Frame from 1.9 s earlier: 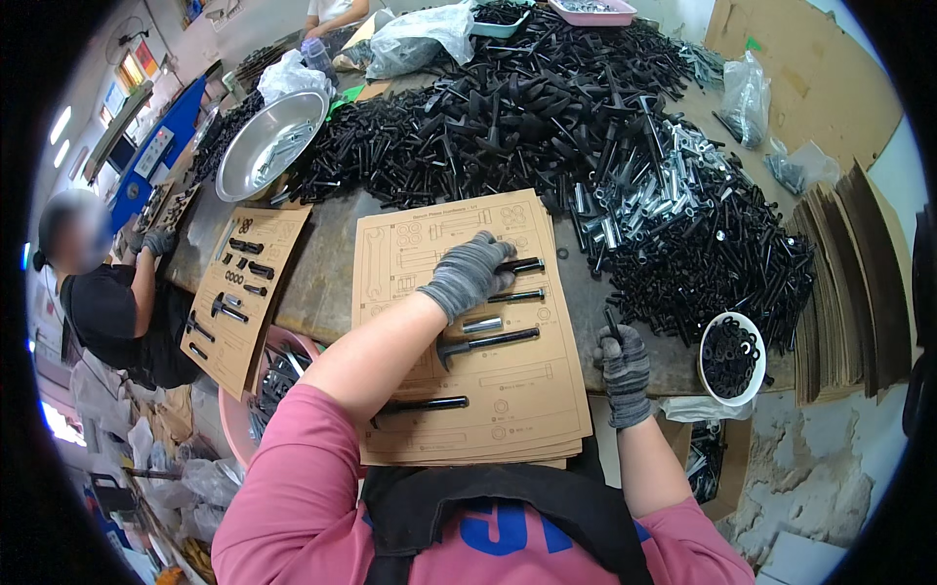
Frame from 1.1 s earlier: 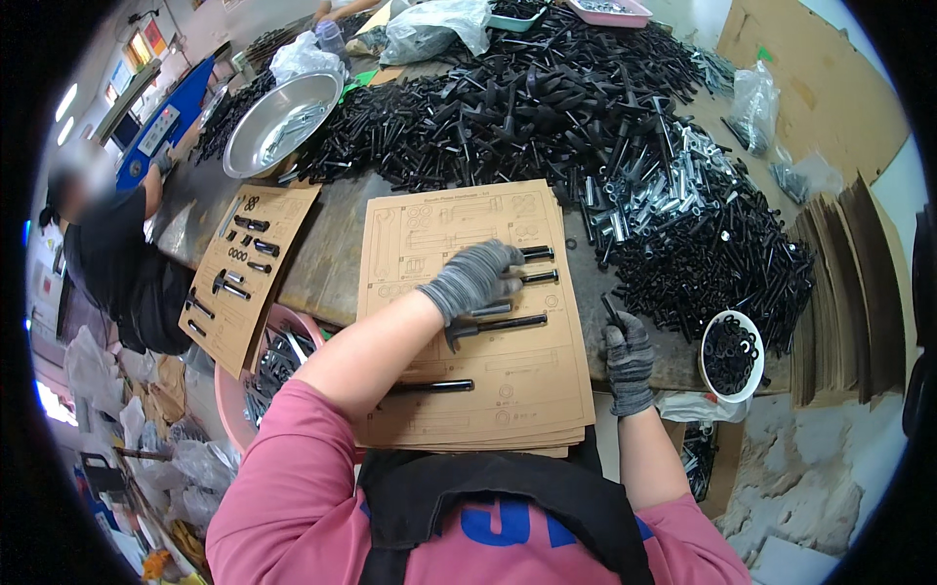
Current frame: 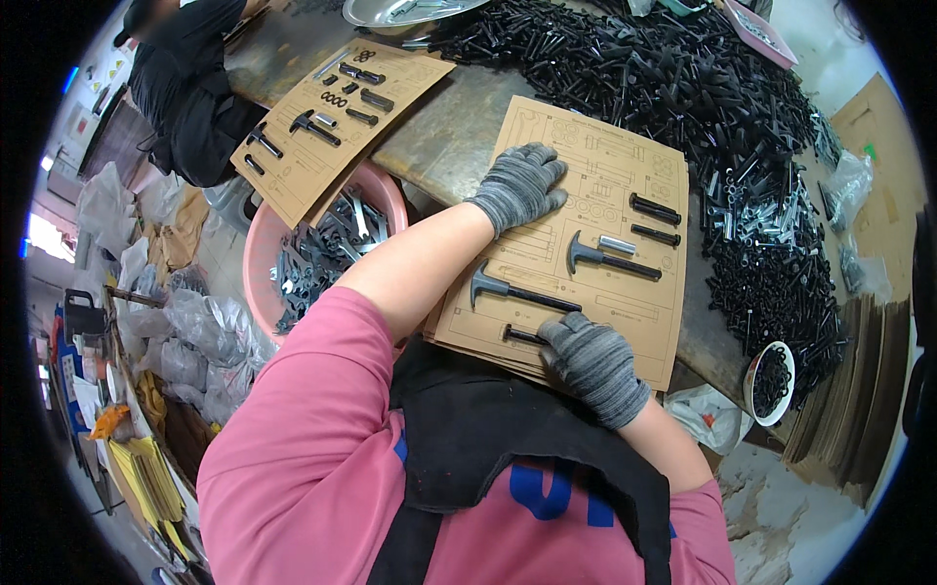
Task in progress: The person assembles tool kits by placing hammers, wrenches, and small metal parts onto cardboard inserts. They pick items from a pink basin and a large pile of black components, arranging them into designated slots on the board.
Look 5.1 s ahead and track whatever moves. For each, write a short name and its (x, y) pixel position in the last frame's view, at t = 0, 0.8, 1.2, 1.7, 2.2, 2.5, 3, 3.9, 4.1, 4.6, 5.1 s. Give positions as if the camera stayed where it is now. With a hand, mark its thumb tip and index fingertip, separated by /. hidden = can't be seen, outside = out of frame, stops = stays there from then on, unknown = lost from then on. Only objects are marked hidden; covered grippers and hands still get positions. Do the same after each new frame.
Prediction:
bunch of small black screws: hidden hidden hidden hidden hidden (633, 183) (576, 168) (588, 194) (591, 191) stops
left hand: (561, 194)/(558, 163) (578, 180)/(582, 149) (692, 293)/(700, 275) (696, 278)/(700, 270) (710, 280)/(711, 268) (626, 192)/(630, 184) (576, 168)/(574, 159) (572, 188)/(583, 175) (581, 203)/(580, 175) (581, 183)/(589, 162) (588, 199)/(590, 183)
right hand: (546, 349)/(551, 334) (712, 315)/(723, 304) (707, 316)/(717, 306) (716, 321)/(719, 308) (732, 312)/(738, 297) (720, 277)/(721, 262) (598, 185)/(586, 175) (618, 192)/(610, 183) stops

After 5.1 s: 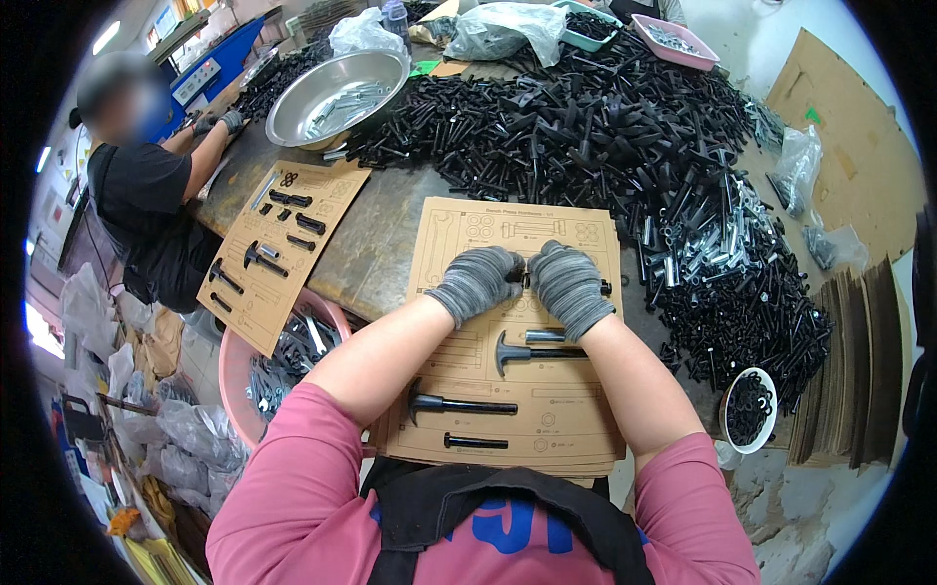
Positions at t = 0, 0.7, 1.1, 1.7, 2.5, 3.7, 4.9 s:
left hand: (516, 289)/(517, 269) (521, 293)/(518, 271) (524, 291)/(521, 267) (519, 290)/(530, 272) (520, 291)/(521, 265) (649, 367)/(650, 358) (477, 284)/(477, 253)
right hand: (543, 273)/(541, 267) (587, 279)/(587, 266) (658, 363)/(661, 352) (666, 384)/(669, 374) (665, 383)/(669, 374) (675, 367)/(682, 358) (512, 272)/(517, 263)

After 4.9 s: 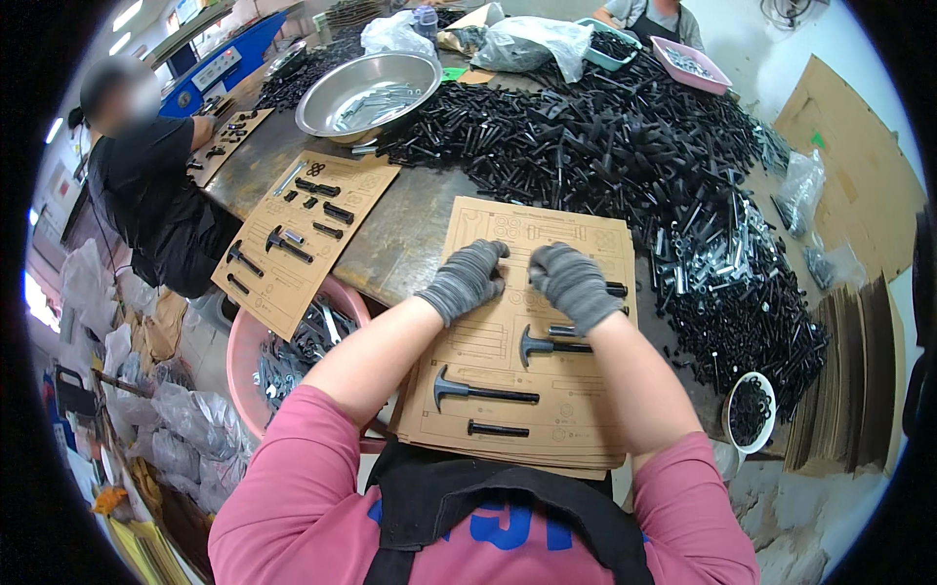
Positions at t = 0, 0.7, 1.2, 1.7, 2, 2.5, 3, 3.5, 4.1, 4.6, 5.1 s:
left hand: (500, 282)/(502, 253) (476, 279)/(476, 252) (498, 283)/(492, 266) (518, 278)/(515, 253) (545, 288)/(536, 277) (511, 268)/(503, 245) (316, 387)/(316, 370) (366, 383)/(367, 381) (362, 391)/(365, 380) (364, 393)/(365, 384) (377, 372)/(376, 363)
right hand: (535, 271)/(539, 264) (513, 267)/(509, 260) (516, 267)/(515, 263) (564, 261)/(561, 254) (562, 274)/(559, 270) (571, 269)/(569, 260) (601, 286)/(596, 278) (584, 300)/(579, 292) (581, 304)/(576, 295) (580, 308)/(575, 299) (576, 313)/(572, 303)

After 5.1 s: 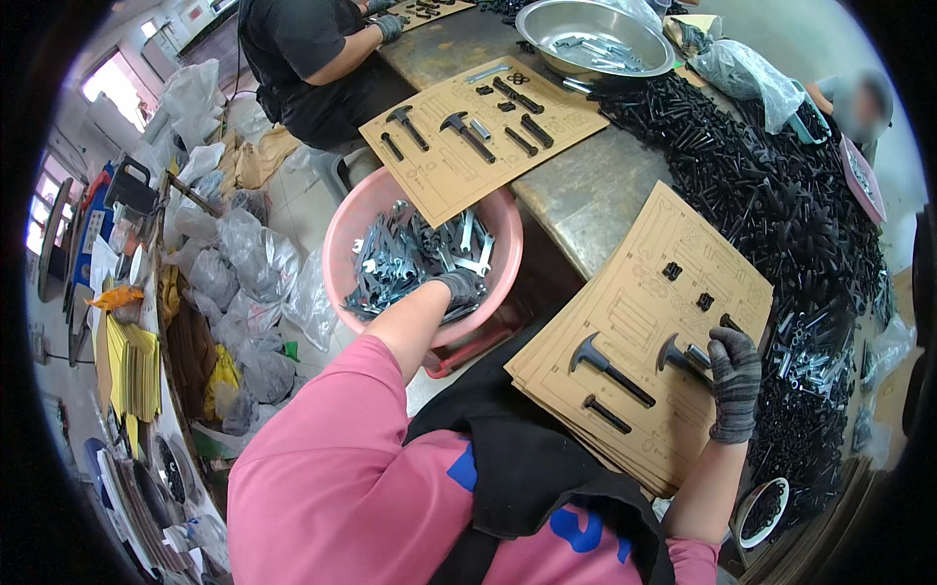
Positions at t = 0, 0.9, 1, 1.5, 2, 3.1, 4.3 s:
flat silver wrench: hidden (645, 316) (679, 334) (683, 355) (661, 201) (656, 225) (667, 236)
left hand: (482, 295)/(484, 286) (649, 322)/(652, 301) (658, 328)/(665, 309) (673, 308)/(678, 313) (663, 213)/(651, 201) (656, 227)/(647, 214) (700, 224)/(702, 216)
right hand: (715, 347)/(716, 336) (614, 347)/(621, 323) (634, 353)/(634, 334) (689, 350)/(695, 320) (771, 485)/(785, 473) (766, 504)/(774, 492) (705, 219)/(701, 217)

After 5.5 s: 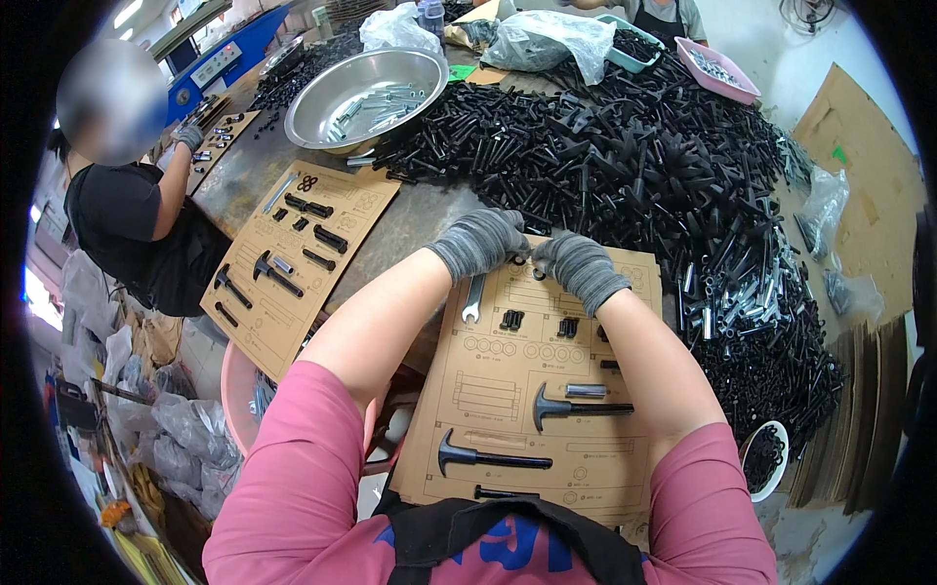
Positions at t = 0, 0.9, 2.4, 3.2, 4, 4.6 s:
left hand: (507, 257)/(520, 250) (512, 267)/(509, 258) (404, 278)/(403, 258) (426, 300)/(428, 282) (441, 294)/(438, 273) (411, 319)/(410, 293)
right hand: (540, 268)/(538, 259) (531, 266)/(535, 260) (630, 536)/(634, 529) (604, 500)/(609, 500) (620, 476)/(625, 474) (611, 466)/(614, 465)

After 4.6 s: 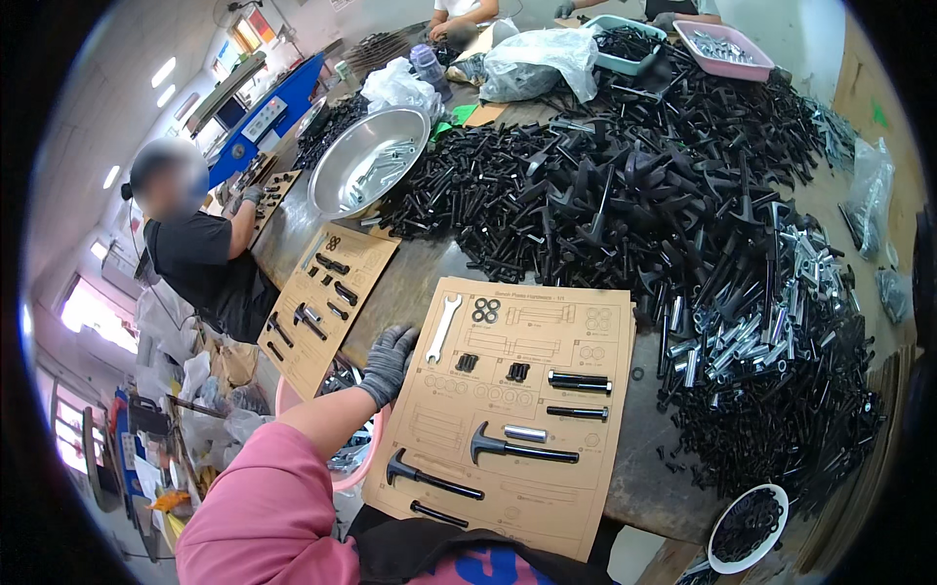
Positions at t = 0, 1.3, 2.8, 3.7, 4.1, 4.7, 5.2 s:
pair of medium black bolts: hidden hidden hidden (517, 360) (555, 307) (534, 328) (548, 327)
left hand: (414, 355)/(413, 334) (423, 387)/(426, 360) (489, 210)/(482, 188) (491, 351)/(510, 331) (485, 337)/(496, 326) (493, 340)/(497, 323) (478, 332)/(504, 310)
right hand: (626, 495)/(631, 494) (606, 443)/(633, 409) (553, 318)/(556, 310) (514, 328)/(500, 319) (562, 316)/(559, 284) (538, 330)/(547, 315) (556, 340)/(557, 319)

